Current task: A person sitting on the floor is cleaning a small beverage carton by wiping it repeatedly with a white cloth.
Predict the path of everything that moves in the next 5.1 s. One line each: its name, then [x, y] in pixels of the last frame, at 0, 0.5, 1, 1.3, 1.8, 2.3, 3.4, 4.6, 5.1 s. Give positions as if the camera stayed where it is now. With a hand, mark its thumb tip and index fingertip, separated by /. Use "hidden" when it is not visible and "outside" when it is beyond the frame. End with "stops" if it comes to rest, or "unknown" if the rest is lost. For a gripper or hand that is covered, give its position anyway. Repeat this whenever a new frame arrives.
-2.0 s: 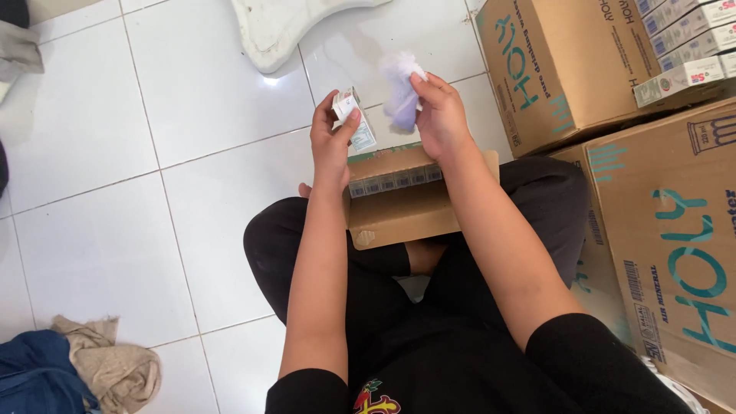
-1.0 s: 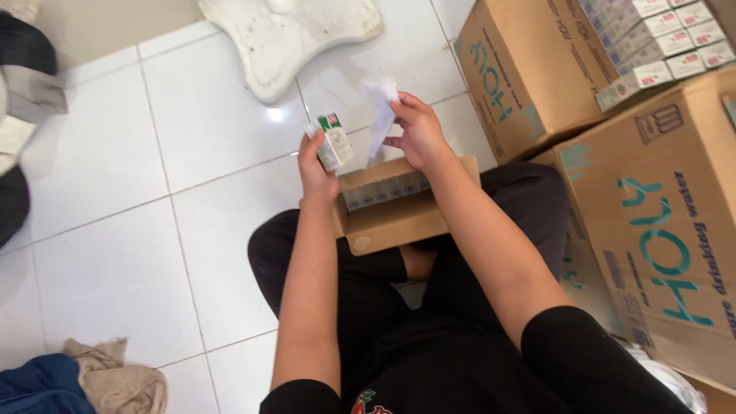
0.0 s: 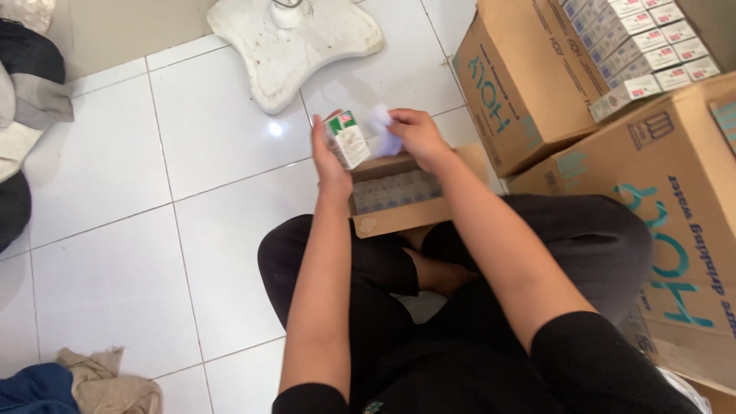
small green and white beverage carton: [346, 139] [368, 116] [382, 128] [387, 121] [376, 115] stops
white cloth: [383, 131] [388, 192] [425, 98] [406, 96] [385, 93] [392, 91] [392, 96] [399, 95] [374, 104]
left hand: [316, 119]/[339, 109] [338, 98]/[363, 99] [364, 101]/[390, 113] [370, 92]/[390, 105] [355, 89]/[373, 91] [359, 88]/[377, 88] [355, 105]/[364, 86] [358, 105]/[376, 80] [358, 105]/[378, 92]
right hand: [385, 125]/[379, 118] [387, 185]/[382, 185] [433, 91]/[433, 90] [409, 94]/[407, 89] [388, 98]/[383, 90] [400, 94]/[389, 87] [406, 93]/[388, 95] [410, 89]/[394, 90] [391, 100]/[372, 111]

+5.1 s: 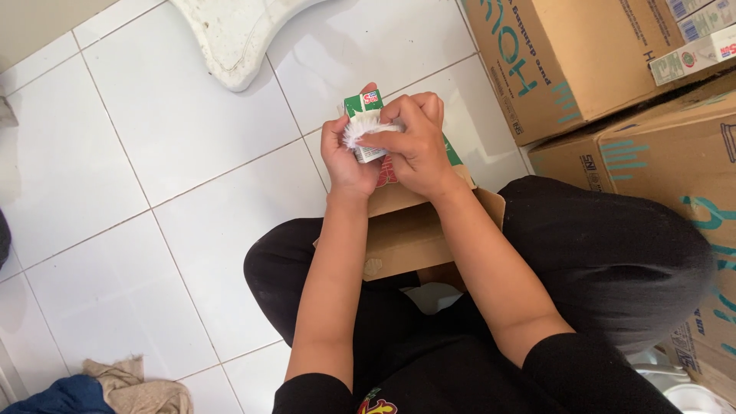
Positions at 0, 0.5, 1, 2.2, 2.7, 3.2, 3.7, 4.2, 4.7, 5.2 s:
small green and white beverage carton: [366, 124] [371, 130] [368, 130] [375, 134] [371, 134] [375, 135] [372, 131] [380, 140] [384, 150] [379, 152]
white cloth: [363, 133] [392, 107] [390, 111] [398, 119] [391, 119] [396, 127] [400, 143] [400, 164] [399, 168] [377, 154]
left hand: [344, 116]/[367, 90] [337, 106]/[376, 80] [316, 111]/[370, 77] [335, 113]/[382, 91] [332, 110]/[374, 90] [338, 110]/[378, 89] [351, 112]/[370, 85] [361, 122]/[382, 90] [350, 125]/[395, 107] [352, 128]/[388, 110]
right hand: [385, 126]/[362, 143] [417, 111]/[382, 109] [405, 108]/[382, 108] [414, 109]/[393, 107] [406, 114]/[384, 111] [410, 116]/[385, 111] [411, 119]/[384, 125] [425, 169]/[390, 161] [418, 167]/[386, 156] [405, 161]/[377, 164]

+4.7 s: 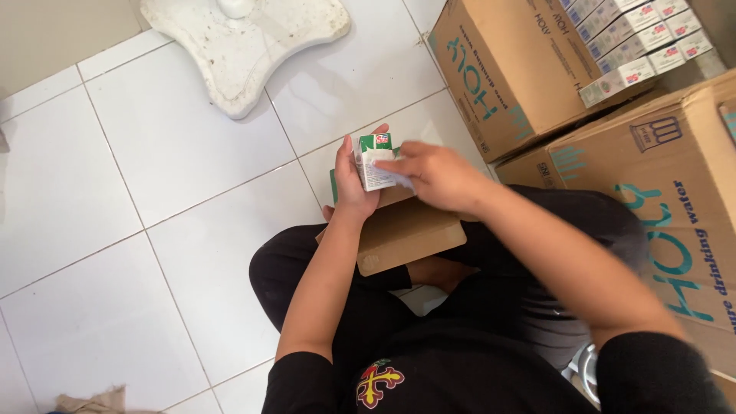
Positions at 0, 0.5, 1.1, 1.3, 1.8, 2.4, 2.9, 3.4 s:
white cloth: [391, 173] [372, 162] [372, 146] [369, 155] [369, 158] [372, 162] [371, 162] [375, 143]
left hand: [348, 139]/[384, 126] [348, 143]/[377, 129] [353, 143]/[382, 131] [355, 143]/[384, 133] [356, 146]/[386, 136] [357, 146]/[385, 139] [354, 147]/[381, 139] [355, 143]/[374, 143]
right hand: [407, 171]/[380, 163] [395, 167]/[372, 170] [391, 159]/[384, 162] [390, 162]/[378, 165] [387, 155]/[371, 157] [389, 165]/[387, 169] [391, 167]/[384, 170] [385, 153]/[380, 156]

